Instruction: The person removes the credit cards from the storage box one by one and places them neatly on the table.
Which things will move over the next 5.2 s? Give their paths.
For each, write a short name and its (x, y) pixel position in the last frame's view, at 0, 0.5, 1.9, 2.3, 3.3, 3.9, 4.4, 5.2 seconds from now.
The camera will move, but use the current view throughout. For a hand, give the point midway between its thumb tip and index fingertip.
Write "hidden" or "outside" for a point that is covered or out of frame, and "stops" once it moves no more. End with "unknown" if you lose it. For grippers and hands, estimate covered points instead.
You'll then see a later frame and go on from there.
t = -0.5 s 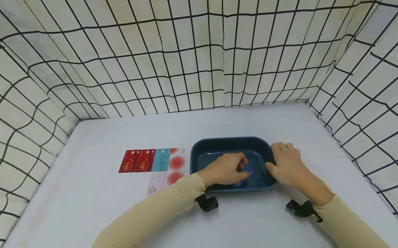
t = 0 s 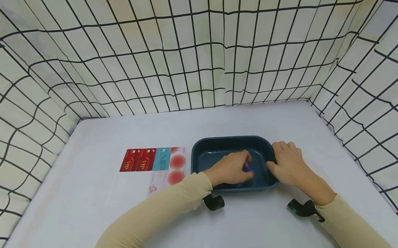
blue VIP card: (246, 172) (245, 172) (248, 174) (248, 175) (250, 171) (251, 165) (252, 162) (233, 157)
left hand: (244, 168) (240, 170) (239, 174) (239, 171) (241, 162) (239, 157) (238, 155) (219, 150)

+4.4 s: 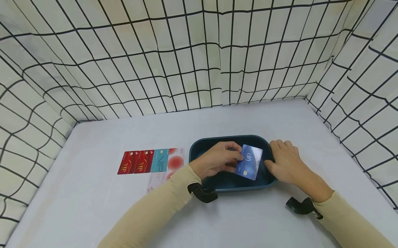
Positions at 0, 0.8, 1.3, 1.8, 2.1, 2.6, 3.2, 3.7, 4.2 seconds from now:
blue VIP card: (249, 162) (231, 157) (212, 153) (196, 155) (184, 157) (163, 161) (148, 168) (142, 175) (137, 180)
left hand: (236, 155) (216, 150) (198, 147) (182, 149) (172, 151) (150, 156) (137, 163) (133, 169) (127, 174)

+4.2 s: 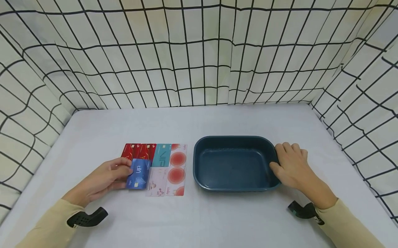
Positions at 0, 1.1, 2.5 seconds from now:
left hand: (128, 168) (127, 172) (122, 173)

